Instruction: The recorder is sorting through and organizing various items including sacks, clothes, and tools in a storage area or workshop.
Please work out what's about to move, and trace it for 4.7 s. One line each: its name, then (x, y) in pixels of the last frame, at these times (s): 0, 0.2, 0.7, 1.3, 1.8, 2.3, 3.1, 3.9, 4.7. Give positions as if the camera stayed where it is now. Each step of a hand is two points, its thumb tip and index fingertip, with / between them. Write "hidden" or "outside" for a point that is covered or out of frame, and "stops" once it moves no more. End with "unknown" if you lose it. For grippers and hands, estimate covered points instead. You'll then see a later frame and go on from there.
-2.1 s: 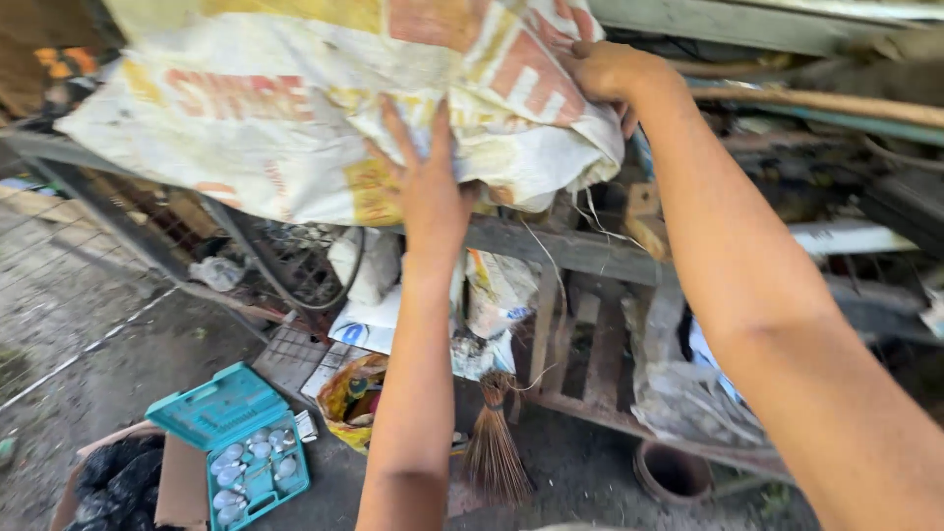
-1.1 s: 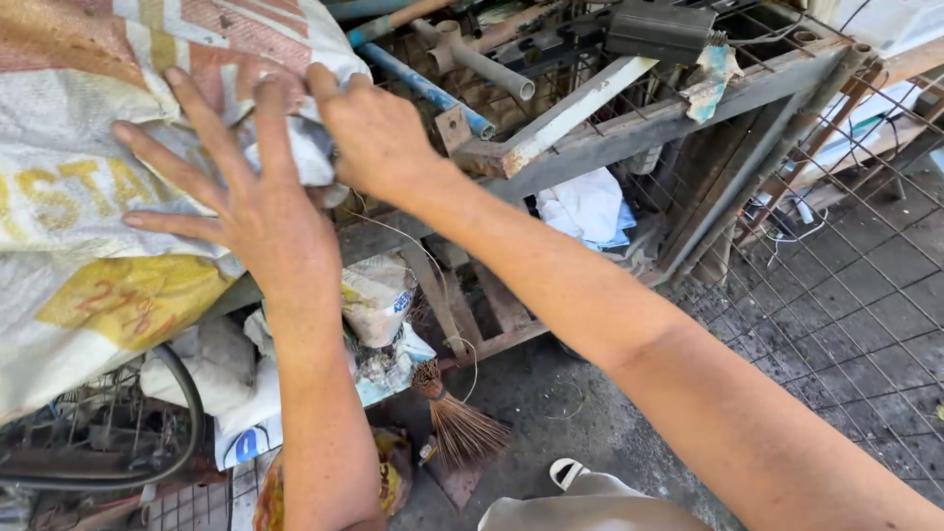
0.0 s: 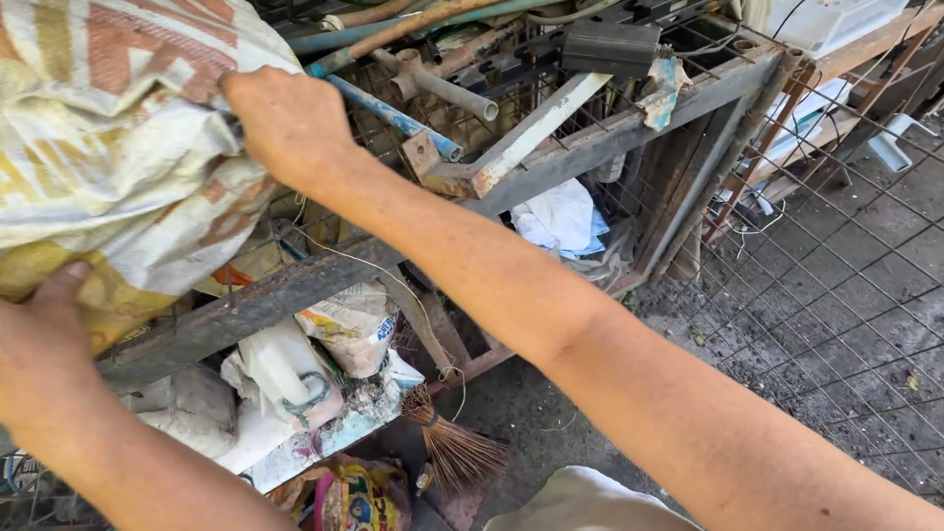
white printed woven sack: (96, 140) (81, 148) (32, 209) outside outside outside outside outside outside
white metal bar with rusty bracket: (537, 128) (537, 128) (537, 128) (537, 128) (537, 128) (537, 128) (537, 128) (537, 128) (472, 151)
left hand: (84, 296)/(20, 305) (94, 319)/(3, 333) (191, 273)/(127, 187) (226, 285)/(106, 182) (206, 287)/(93, 211) (204, 288)/(136, 199) (267, 289)/(213, 189) (467, 261)/(427, 182) (424, 220)/(407, 186)
right hand: (262, 125)/(250, 109) (260, 141)/(244, 117) (253, 195)/(233, 162) (245, 202)/(209, 166) (242, 224)/(202, 189) (261, 206)/(238, 195) (300, 223)/(283, 198) (491, 188)/(490, 169) (474, 185)/(469, 145)

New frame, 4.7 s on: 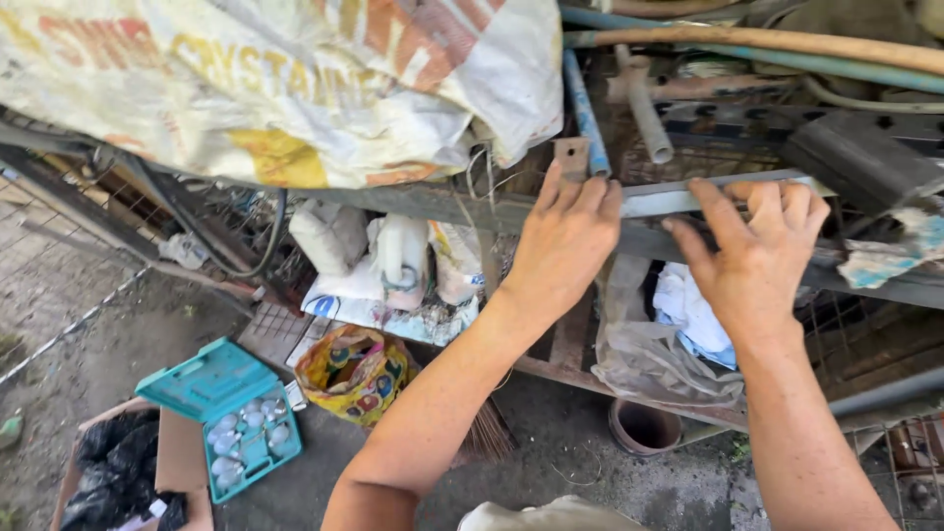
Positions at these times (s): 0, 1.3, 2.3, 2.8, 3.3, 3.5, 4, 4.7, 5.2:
white metal bar with rusty bracket: (708, 195) (667, 198) (691, 190) (702, 195) (694, 202) (686, 206) (648, 171) (696, 175) (685, 156)
short worn blue pipe: (584, 112) (584, 112) (579, 141) (589, 135) (582, 121) (576, 136) (655, 137) (607, 135) (606, 128)
gray pipe with T fitting: (645, 111) (587, 69) (613, 96) (651, 139) stops
long tan pipe: (767, 41) (767, 41) (767, 41) (744, 59) (733, 111) (693, 128) (726, 116) (814, 86) (814, 86)
left hand: (598, 220)/(608, 184) (556, 237)/(556, 209) (620, 197)/(615, 176) (636, 190)/(657, 140) (644, 178)/(648, 142) (645, 179)/(649, 143) (608, 205)/(603, 156) (587, 196)/(595, 155) (585, 168)/(590, 128)
right hand: (672, 224)/(696, 187) (594, 124)/(588, 104) (630, 150)/(623, 140) (650, 102)/(666, 67) (674, 115)/(683, 95) (633, 116)/(635, 95) (663, 197)/(658, 162) (625, 197)/(626, 158) (618, 172)/(629, 134)

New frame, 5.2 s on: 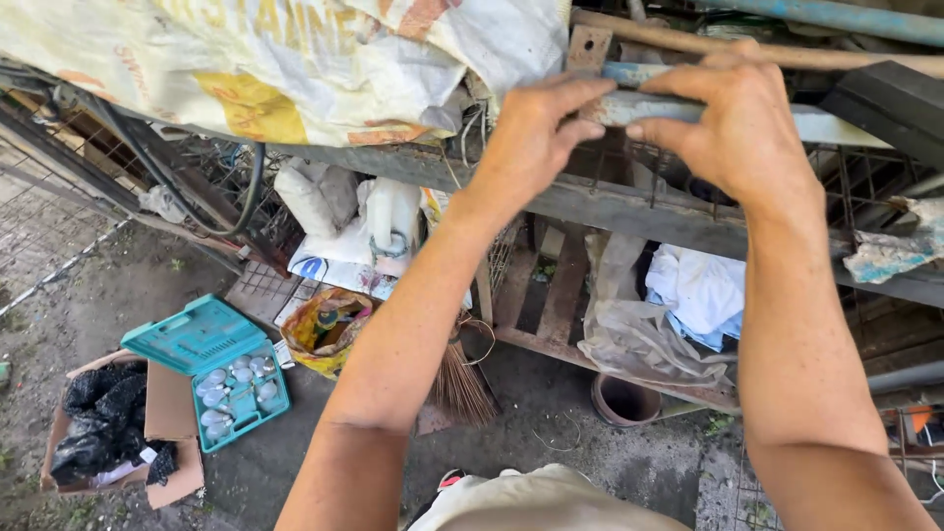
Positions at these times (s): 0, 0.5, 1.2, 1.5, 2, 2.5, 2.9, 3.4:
white metal bar with rusty bracket: (723, 117) (746, 94) (781, 91) (799, 93) (789, 79) (765, 69) (765, 69) hidden
short worn blue pipe: (637, 74) (718, 4) (718, 4) (718, 4) (718, 4) (718, 4) (718, 4) hidden
black power adapter: (892, 108) (892, 108) (892, 108) (892, 108) (893, 58) (893, 37) (855, 56) hidden
left hand: (602, 127)/(612, 77) (630, 78)/(612, 47) (638, 72)/(629, 47) (640, 75)/(635, 44) (614, 89)/(615, 42) (702, 148)/(718, 111) (742, 197)/(760, 166) (676, 228)/(710, 199)
right hand: (640, 134)/(657, 87) (660, 116)/(711, 44) (664, 107)/(701, 70) (687, 100)/(719, 69) (764, 113)/(814, 47) (878, 88)/(922, 20) (918, 187)/(941, 149) (821, 251)/(826, 217)

